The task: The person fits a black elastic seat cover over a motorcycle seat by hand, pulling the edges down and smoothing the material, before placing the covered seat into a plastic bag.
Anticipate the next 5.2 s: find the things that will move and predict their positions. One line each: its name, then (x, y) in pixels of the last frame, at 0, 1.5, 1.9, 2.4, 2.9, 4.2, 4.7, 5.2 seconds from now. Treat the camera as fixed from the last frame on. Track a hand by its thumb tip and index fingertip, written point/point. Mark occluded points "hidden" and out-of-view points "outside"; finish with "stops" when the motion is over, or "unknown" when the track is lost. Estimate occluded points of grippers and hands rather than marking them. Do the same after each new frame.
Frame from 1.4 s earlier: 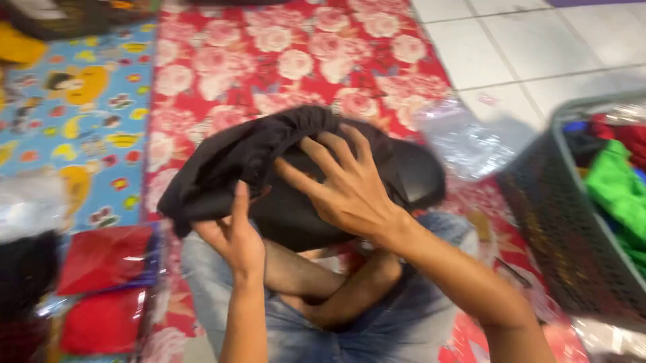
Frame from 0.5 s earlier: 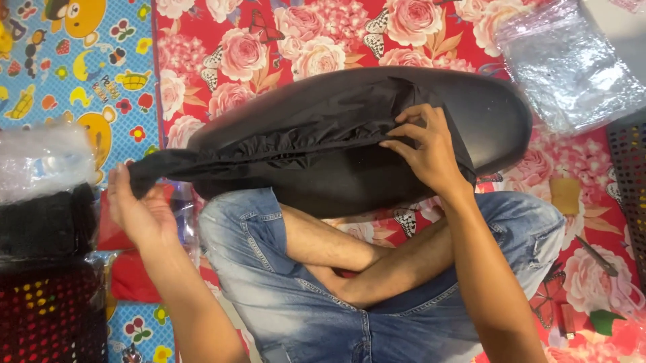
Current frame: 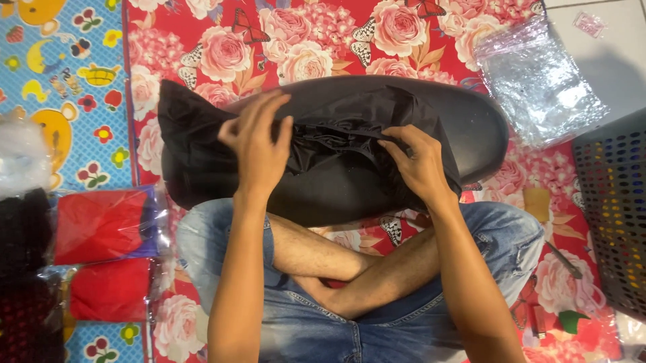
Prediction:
black elastic seat cover: (323, 131) (338, 119) (340, 117) (341, 115) (345, 113) (317, 118) (323, 117) (328, 115)
left hand: (288, 117)/(288, 97) (310, 117)/(306, 161) (327, 147)/(323, 140) (309, 127)/(313, 134) (319, 131)/(318, 131) (289, 132)/(294, 132) (312, 138)/(311, 138) (290, 128)/(292, 128)
right hand: (383, 139)/(382, 132) (331, 153)/(329, 149) (335, 143)/(334, 138) (342, 137)/(337, 146) (348, 133)/(346, 143) (342, 137)/(333, 138) (345, 137)/(341, 145) (367, 119)/(363, 129)

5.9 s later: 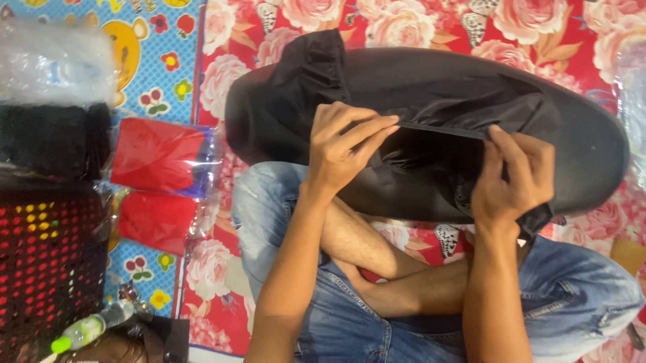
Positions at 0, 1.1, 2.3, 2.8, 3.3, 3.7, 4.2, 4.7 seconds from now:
black elastic seat cover: (419, 113) (410, 122) (422, 117) (444, 114) (441, 105) (438, 105) (441, 105) (423, 106)
left hand: (394, 123)/(393, 121) (383, 128)/(382, 142) (383, 135)/(384, 141) (442, 138)/(440, 146) (386, 117)/(396, 121) (386, 125)/(399, 134) (386, 124)/(397, 130) (394, 133)/(393, 140)
right hand: (497, 133)/(496, 132) (479, 144)/(485, 171) (503, 138)/(493, 149) (477, 149)/(464, 158) (481, 136)/(467, 146) (532, 148)/(517, 156) (560, 144)/(550, 152) (485, 149)/(479, 159)

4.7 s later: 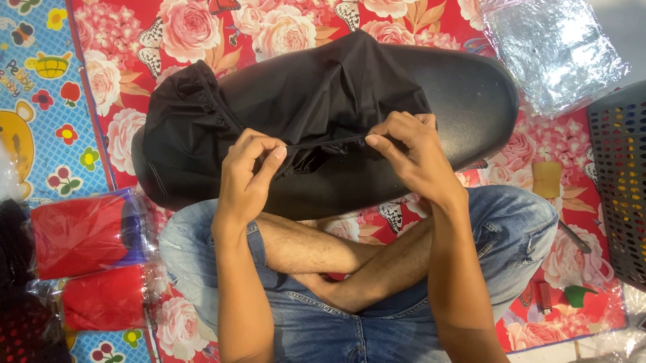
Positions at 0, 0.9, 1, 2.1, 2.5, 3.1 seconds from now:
left hand: (281, 146)/(286, 152) (260, 146)/(273, 149) (275, 153)/(284, 163) (268, 140)/(277, 148) (263, 141)/(274, 149) (284, 139)/(290, 136)
right hand: (367, 134)/(367, 144) (383, 119)/(375, 130) (389, 123)/(374, 136) (386, 118)/(380, 130) (413, 108)/(407, 123) (372, 119)/(373, 116)

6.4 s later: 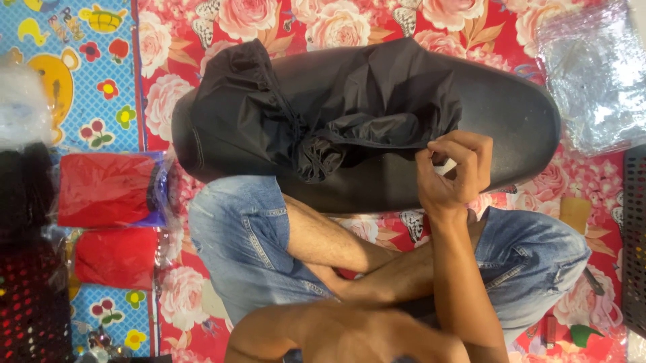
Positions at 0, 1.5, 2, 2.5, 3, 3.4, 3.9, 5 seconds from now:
black elastic seat cover: (328, 111) (348, 102) (346, 105) (331, 113) (337, 112) (336, 108) (344, 108) (403, 107)
left hand: outside (314, 119)/(323, 127) (340, 132)/(351, 128) (328, 137)/(333, 147) (327, 132)/(344, 133) (365, 158)/(347, 155) (380, 141)/(382, 153) (332, 124)/(346, 125)
right hand: (442, 138)/(432, 144) (442, 126)/(438, 131) (415, 142)/(418, 137) (427, 134)/(421, 163) (407, 149)/(409, 142) (432, 141)/(427, 155) (400, 147)/(396, 159) (447, 120)/(440, 125)

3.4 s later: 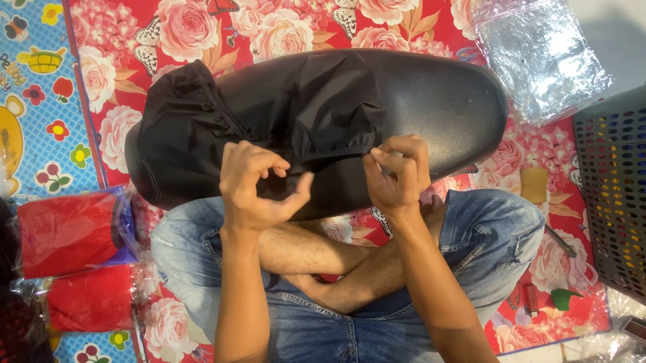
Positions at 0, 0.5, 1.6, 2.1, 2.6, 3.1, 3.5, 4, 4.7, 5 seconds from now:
black elastic seat cover: (278, 119) (278, 120) (336, 111) (343, 109) (351, 111) (346, 113) stops
left hand: (308, 166)/(287, 167) (317, 148)/(320, 160) (271, 137)/(281, 137) (290, 149)/(296, 153) (287, 147)/(297, 149) (275, 147)/(285, 144) (276, 143)/(287, 142) (268, 139)/(277, 137) (254, 140)/(264, 140) (286, 136)/(289, 129)
right hand: (377, 138)/(374, 152) (343, 150)/(342, 161) (383, 117)/(375, 123) (365, 133)/(342, 132) (352, 136)/(347, 128) (351, 136)/(339, 138) (355, 137)/(340, 139) (360, 123)/(351, 127) (422, 109)/(420, 117) (373, 119)/(377, 112)

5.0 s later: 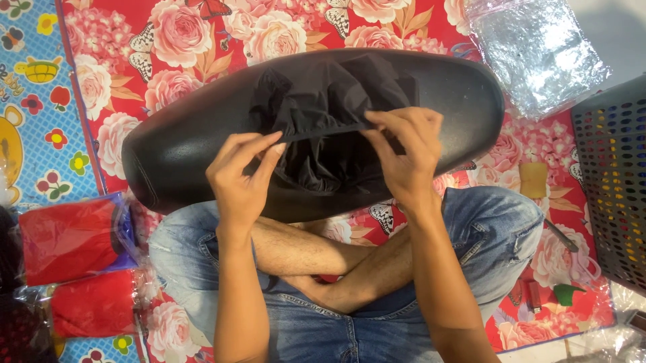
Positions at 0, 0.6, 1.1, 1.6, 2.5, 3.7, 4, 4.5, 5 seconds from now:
black elastic seat cover: (333, 113) (333, 124) (332, 120) (333, 119) (328, 121) (329, 121) (324, 125) (322, 122) (313, 120)
left hand: (276, 139)/(279, 132) (263, 152)/(267, 170) (289, 158)/(285, 150) (303, 163)/(269, 144) (264, 144)/(269, 154) (279, 154)/(281, 153) (268, 152)/(274, 169) (281, 160)/(282, 158) (313, 167)/(297, 157)
right hand: (363, 119)/(366, 112) (368, 129)/(374, 157) (351, 160)/(353, 159) (364, 135)/(361, 152) (385, 127)/(382, 139) (353, 138)/(354, 136) (355, 142)/(358, 160) (351, 145)/(347, 145) (346, 141)/(348, 153)

